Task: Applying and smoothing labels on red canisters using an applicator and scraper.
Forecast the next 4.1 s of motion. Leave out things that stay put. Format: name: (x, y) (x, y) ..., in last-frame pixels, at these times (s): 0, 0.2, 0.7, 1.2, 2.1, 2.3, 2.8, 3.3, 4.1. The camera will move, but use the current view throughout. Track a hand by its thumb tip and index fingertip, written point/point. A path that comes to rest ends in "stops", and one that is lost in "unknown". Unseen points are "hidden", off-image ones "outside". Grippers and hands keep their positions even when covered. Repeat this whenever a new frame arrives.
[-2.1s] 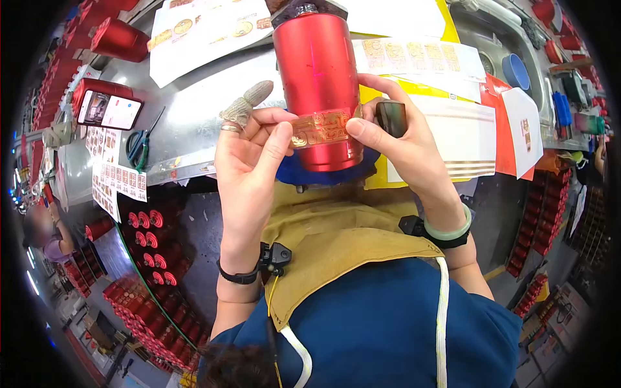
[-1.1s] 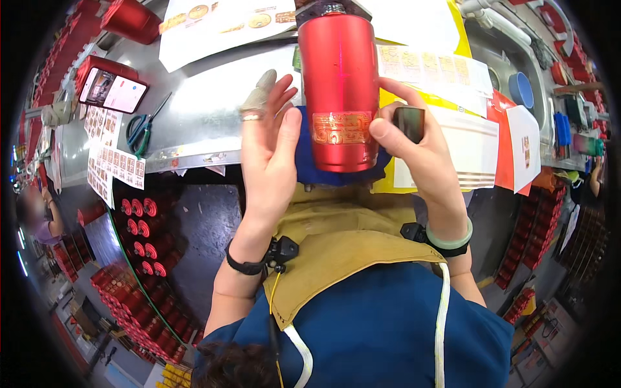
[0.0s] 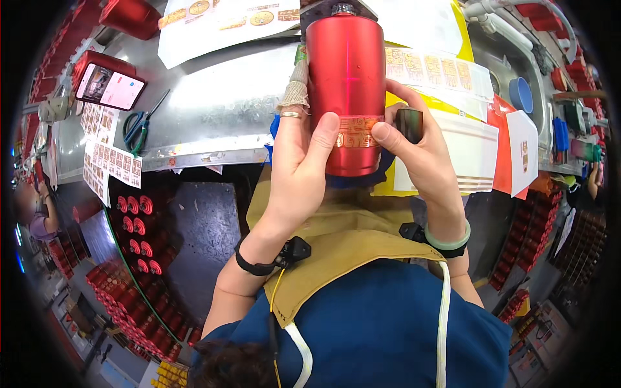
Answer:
red metal canister: (345, 92) (345, 93) (342, 91) (344, 86) (337, 87) (335, 75) (337, 88) (340, 86) (336, 83)
dark green scraper: (409, 125) (409, 125) (408, 113) (399, 90) (379, 45) (396, 47) (448, 58) (449, 74) hidden
gold patterned rectangular label: (351, 131) (351, 132) (355, 131) (350, 128) (326, 125) (322, 125) hidden hidden hidden
left hand: (333, 110)/(311, 65) (325, 119)/(306, 65) (338, 157)/(337, 108) (341, 157)/(312, 102) (333, 158)/(290, 99) (331, 157)/(298, 105) (329, 161)/(329, 108) (335, 156)/(343, 109) (341, 158)/(310, 100)

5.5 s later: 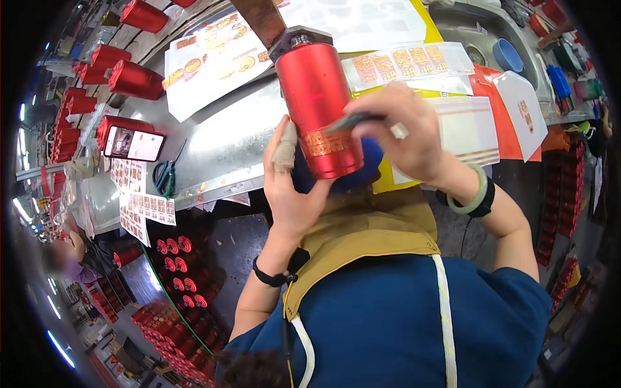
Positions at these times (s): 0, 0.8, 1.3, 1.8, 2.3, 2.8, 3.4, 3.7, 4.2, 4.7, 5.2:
dark green scraper: (355, 121) (335, 173) (366, 154) (395, 137) (396, 148) (390, 171) (362, 185) (396, 166) (330, 109) (314, 156) (318, 76)
gold patterned rectangular label: hidden hidden hidden (304, 144) (304, 143) (303, 142) (316, 141) (317, 141) (331, 137) stops
left hand: (327, 169)/(291, 124) (334, 163)/(291, 123) (335, 165)/(291, 118) (317, 170)/(314, 159) (355, 162)/(355, 150) (325, 171)/(286, 140) (334, 169)/(284, 135) (342, 170)/(289, 133) (335, 163)/(291, 127) (342, 163)/(291, 121) (341, 166)/(286, 123)
right hand: (358, 132)/(357, 112) (360, 163)/(345, 167) (360, 185)/(345, 181) (392, 126)/(402, 100) (398, 134)/(395, 122) (381, 157)/(381, 144) (356, 175)/(354, 163) (389, 151)/(389, 140) (357, 121)/(337, 114) (334, 148)/(314, 139) (348, 88)/(331, 87)

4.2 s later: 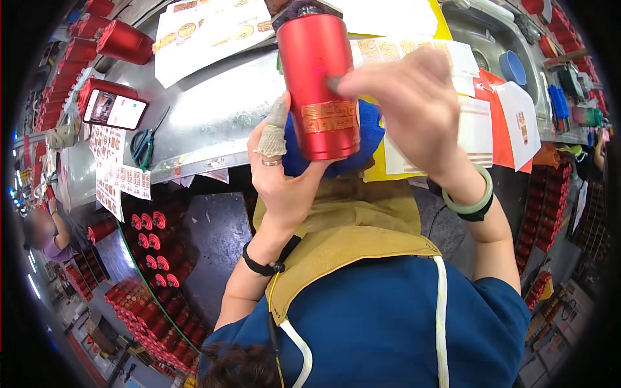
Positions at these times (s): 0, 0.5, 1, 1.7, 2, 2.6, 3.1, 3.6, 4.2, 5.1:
dark green scraper: (335, 84) (309, 133) (327, 48) (331, 61) (349, 71) (322, 158) (398, 82) (375, 73) (342, 90) (392, 73)
gold patterned rectangular label: (328, 116) (329, 117) (330, 117) (303, 120) (300, 120) (299, 120) (297, 120) hidden hidden hidden
left hand: (327, 145)/(286, 100) (334, 146)/(287, 94) (333, 149)/(280, 95) (323, 151)/(282, 101) (318, 150)/(284, 103) (321, 149)/(284, 99) (320, 150)/(282, 100) (320, 150)/(285, 98) (318, 152)/(279, 100) (314, 146)/(288, 97)
right hand: (362, 101)/(343, 90) (332, 128)/(313, 114) (356, 66)/(340, 61) (353, 83)/(345, 77) (367, 87)/(352, 78) (351, 142)/(336, 137) (401, 83)/(409, 64) (389, 82)/(384, 69) (348, 97)/(339, 83) (391, 80)/(400, 66)

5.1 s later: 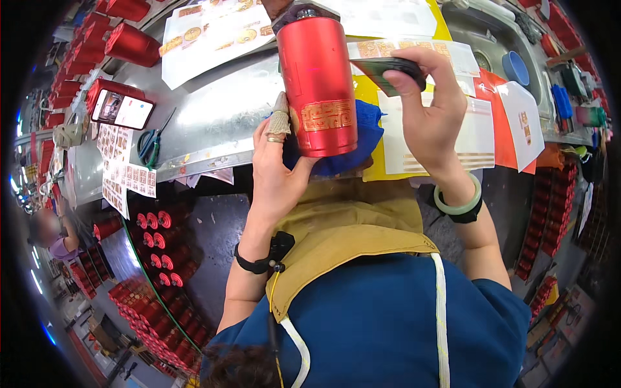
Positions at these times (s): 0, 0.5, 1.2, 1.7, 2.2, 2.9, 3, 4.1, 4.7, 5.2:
dark green scraper: (388, 73) (403, 100) (447, 130) (441, 153) (441, 150) (382, 158) (384, 156) (393, 150) (407, 145) (405, 144)
gold patterned rectangular label: hidden (302, 118) (305, 119) (318, 116) (329, 115) (329, 115) (329, 115) (329, 115) (315, 116) (300, 119)
thin gold strip label: hidden hidden hidden (434, 165) (409, 143) (335, 152) (336, 153) (346, 150) (341, 152) (338, 153)
left hand: (314, 145)/(288, 98) (307, 141)/(264, 93) (326, 148)/(289, 94) (332, 149)/(281, 96) (324, 148)/(289, 102) (330, 155)/(290, 99) (330, 155)/(290, 98) (328, 156)/(323, 142) (317, 149)/(308, 142) (318, 150)/(303, 136)
right hand: (387, 80)/(396, 66) (415, 90)/(407, 72) (414, 123)/(435, 129) (423, 154)/(435, 150) (414, 142)/(419, 143) (349, 152)/(361, 149) (351, 151)/(363, 148) (354, 145)/(366, 145) (366, 144)/(375, 144) (366, 145)/(376, 148)

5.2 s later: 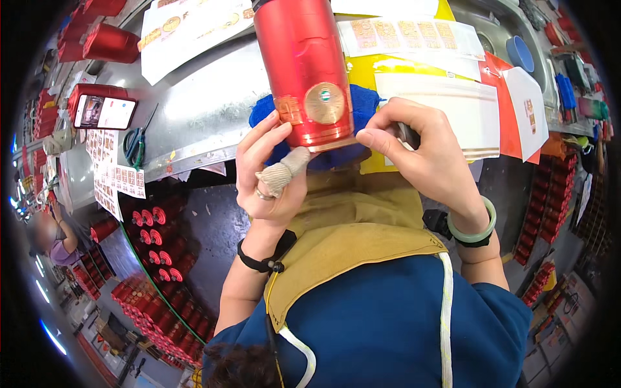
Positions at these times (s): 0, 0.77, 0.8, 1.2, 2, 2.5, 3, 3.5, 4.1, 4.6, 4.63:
dark green scraper: (408, 135) (402, 133) (402, 133) (401, 135) (402, 133) (403, 132) (397, 134) (396, 134) (394, 133) (402, 129) (405, 127)
gold patterned rectangular label: (287, 109) hidden hidden hidden hidden hidden hidden hidden (340, 99) (332, 101) (330, 101)
left hand: (310, 142)/(291, 129) (310, 145)/(289, 130) (308, 145)/(290, 130) (312, 144)/(281, 123) (312, 147)/(293, 140) (310, 145)/(287, 132) (310, 144)/(277, 122) (310, 140)/(281, 117) (311, 144)/(281, 128) (314, 141)/(294, 130) (314, 141)/(291, 128)
right hand: (363, 137)/(374, 139) (360, 135)/(371, 136) (361, 135)/(371, 135) (356, 136)/(367, 136) (357, 136)/(364, 133) (360, 134)/(369, 134) (353, 136)/(360, 135) (352, 136)/(357, 132) (350, 137)/(358, 132) (359, 131)/(369, 131) (361, 130)/(370, 123)

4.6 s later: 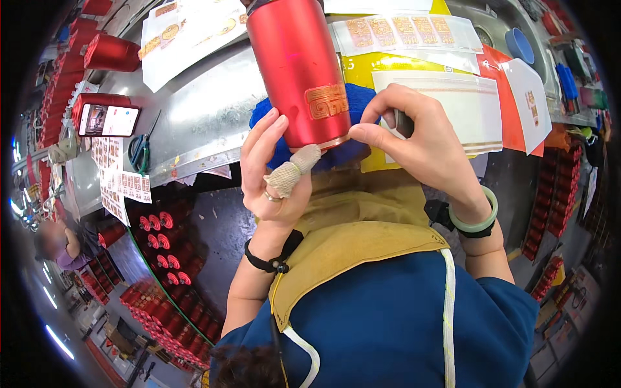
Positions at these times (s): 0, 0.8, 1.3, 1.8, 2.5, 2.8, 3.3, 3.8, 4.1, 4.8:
dark green scraper: (403, 123) (376, 141) (376, 140) (379, 134) (375, 136) (378, 135) (392, 134) (380, 145) (379, 145) (380, 140)
left hand: (312, 142)/(288, 130) (308, 142)/(277, 123) (313, 144)/(285, 129) (309, 145)/(287, 131) (310, 142)/(285, 126) (313, 144)/(298, 130) (314, 143)/(290, 124) (306, 143)/(285, 126) (309, 143)/(286, 126) (308, 143)/(297, 128)
right hand: (358, 128)/(368, 121) (360, 132)/(361, 122) (343, 143)/(353, 126) (358, 131)/(359, 123) (344, 138)/(357, 124) (358, 130)/(360, 122) (383, 122)/(376, 118) (366, 134)/(363, 125) (360, 137)/(363, 125) (357, 137)/(360, 125)

